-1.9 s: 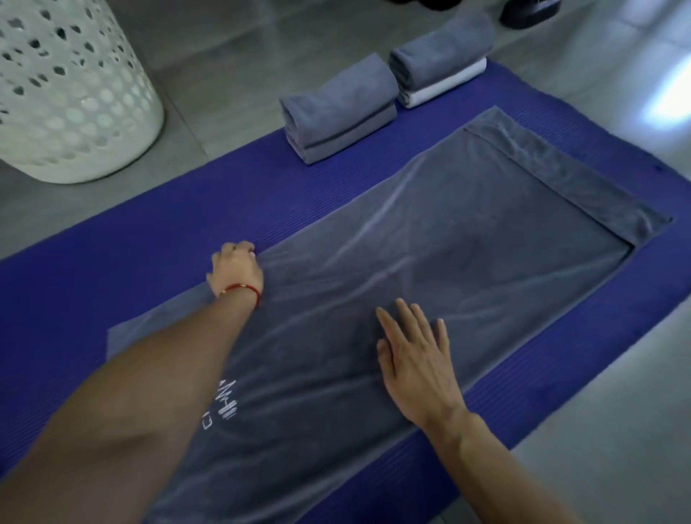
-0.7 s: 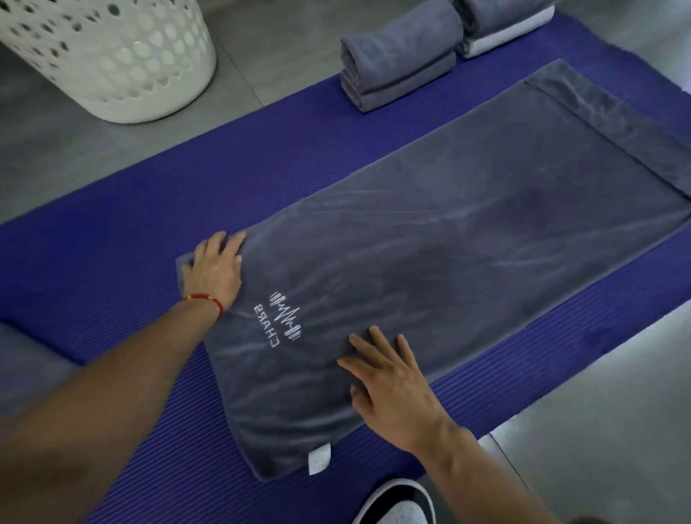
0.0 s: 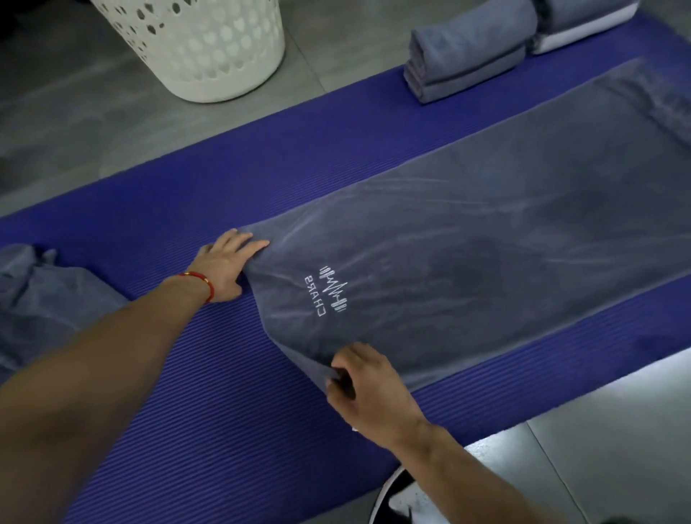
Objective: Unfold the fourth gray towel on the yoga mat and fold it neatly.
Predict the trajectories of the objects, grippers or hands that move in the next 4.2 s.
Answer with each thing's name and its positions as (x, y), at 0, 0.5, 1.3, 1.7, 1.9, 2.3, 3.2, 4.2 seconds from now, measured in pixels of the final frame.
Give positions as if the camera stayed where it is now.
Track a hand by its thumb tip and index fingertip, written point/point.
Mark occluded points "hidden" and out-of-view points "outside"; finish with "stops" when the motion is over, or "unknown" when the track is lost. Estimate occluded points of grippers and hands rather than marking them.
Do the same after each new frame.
gray towel with white logo: (480, 232) (541, 216) (577, 205) (585, 201) (592, 205) (574, 201) (647, 175) (486, 23)
left hand: (235, 289)/(263, 241) (303, 185)/(312, 186) (634, 7)/(632, 6) (643, 40)/(639, 43) (639, 65)/(637, 67) (640, 68)/(641, 67) (489, 74)/(492, 70) outside
right hand: (330, 379)/(337, 379) (517, 287)/(531, 301) outside outside outside outside outside outside

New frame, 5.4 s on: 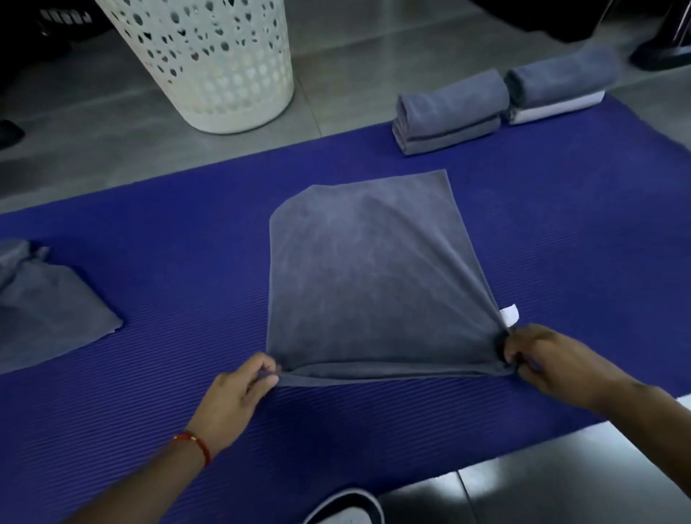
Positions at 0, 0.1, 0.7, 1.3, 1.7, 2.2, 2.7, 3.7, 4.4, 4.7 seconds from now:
gray towel with white logo: (378, 281) (382, 292) (386, 306) (394, 317) (395, 318) (391, 304) (391, 302) (370, 289) (370, 295) (372, 296)
left hand: (274, 377)/(273, 381) (278, 401)/(279, 403) (275, 289)/(277, 278) (296, 221)/(297, 221) (318, 234)/(313, 224) (265, 201)/(267, 197) (299, 224)/(296, 206) (352, 379)/(360, 341) (364, 432)/(382, 389) (329, 435)/(376, 377)
right hand: (529, 371)/(516, 368) (538, 390)/(527, 383) (496, 285)/(487, 276) (447, 201)/(459, 184) (443, 191)/(449, 181) (439, 184)/(450, 182) (419, 197)/(425, 176) (449, 356)/(441, 317) (479, 375)/(482, 367) (482, 376)/(486, 368)

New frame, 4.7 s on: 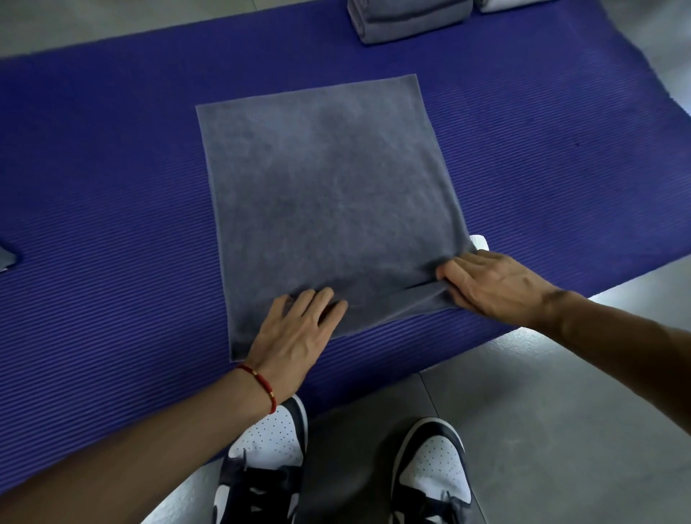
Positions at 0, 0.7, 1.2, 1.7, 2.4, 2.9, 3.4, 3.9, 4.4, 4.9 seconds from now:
gray towel with white logo: (333, 211) (334, 200) (345, 247) (344, 216) (344, 203) (337, 201) (337, 203) (339, 200) (289, 204) (274, 210)
left hand: (293, 355)/(340, 295) (252, 306)/(249, 301) (253, 354)/(247, 357) (208, 184)/(202, 185) (230, 160)/(208, 138) (337, 260)/(346, 228) (344, 264)/(351, 228) (345, 267)/(353, 231) (221, 187)/(240, 193) (212, 212)/(208, 187)
right hand: (445, 285)/(447, 278) (475, 265)/(472, 264) (499, 313)/(495, 317) (460, 147)/(458, 157) (437, 122)/(448, 140) (427, 191)/(462, 188) (433, 192)/(440, 193) (445, 150)/(453, 130) (242, 179)/(243, 162) (307, 211)/(291, 190)

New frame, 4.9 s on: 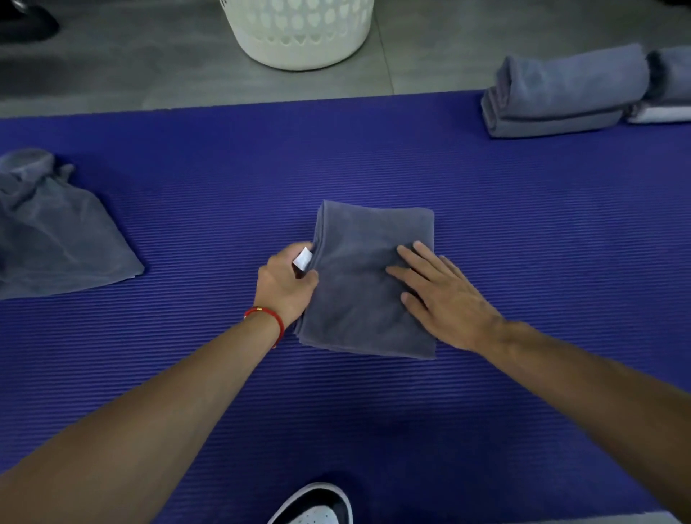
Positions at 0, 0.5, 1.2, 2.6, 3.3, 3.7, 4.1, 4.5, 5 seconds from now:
gray towel with white logo: (369, 281) (374, 280) (425, 301) (428, 352) (425, 351) (431, 352) (431, 223) (423, 118) (421, 106)
left hand: (314, 271)/(316, 247) (370, 316)/(377, 273) (417, 408)/(424, 343) (364, 307)/(348, 316) (360, 327)/(356, 333) (362, 327)/(360, 332) (365, 207)/(366, 215) (365, 114)/(352, 107) (364, 116)/(351, 110)
right hand: (404, 293)/(392, 266) (405, 248)/(402, 229) (487, 316)/(533, 292) (469, 327)/(483, 292) (484, 343)/(520, 328) (475, 338)/(479, 339) (489, 208)/(491, 208) (476, 99)/(487, 97) (431, 105)/(440, 75)

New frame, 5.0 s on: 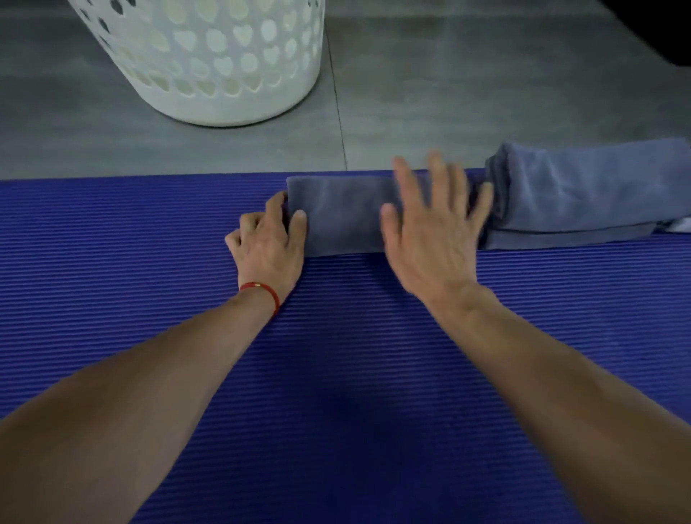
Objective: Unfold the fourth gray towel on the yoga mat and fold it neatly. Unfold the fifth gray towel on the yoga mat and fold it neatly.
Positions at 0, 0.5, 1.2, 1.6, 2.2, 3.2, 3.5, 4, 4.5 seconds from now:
gray towel with white logo: (378, 214) (382, 224) (357, 314) stops
left hand: (298, 212)/(282, 197) (291, 203)/(267, 176) outside/(39, 483) outside outside outside outside outside outside
right hand: (393, 209)/(407, 165) (381, 461)/(404, 400) outside outside outside outside outside outside outside

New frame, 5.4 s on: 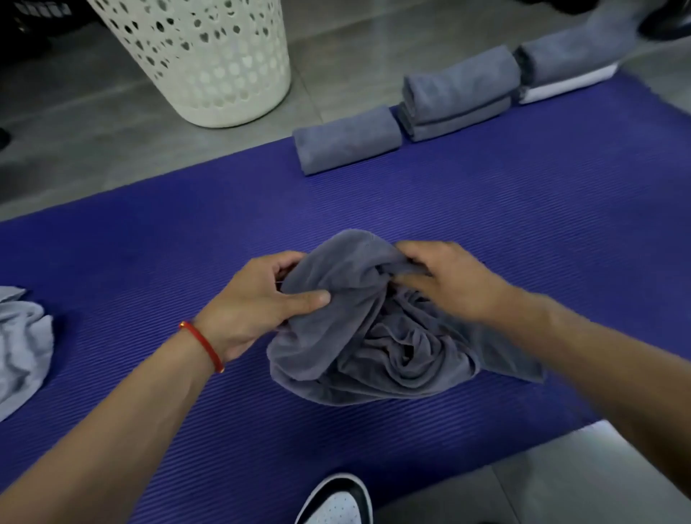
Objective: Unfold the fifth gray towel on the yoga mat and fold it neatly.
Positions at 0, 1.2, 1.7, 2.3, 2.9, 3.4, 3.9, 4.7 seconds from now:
gray towel with white logo: (373, 324) (426, 337) (423, 333) (521, 165) outside (535, 60) (510, 245) (588, 226)
left hand: (331, 294)/(329, 274) (420, 252)/(406, 253) (387, 221)/(383, 230) outside unknown
right hand: (396, 276)/(386, 266) (460, 429)/(467, 427) (447, 424)/(447, 412) outside unknown

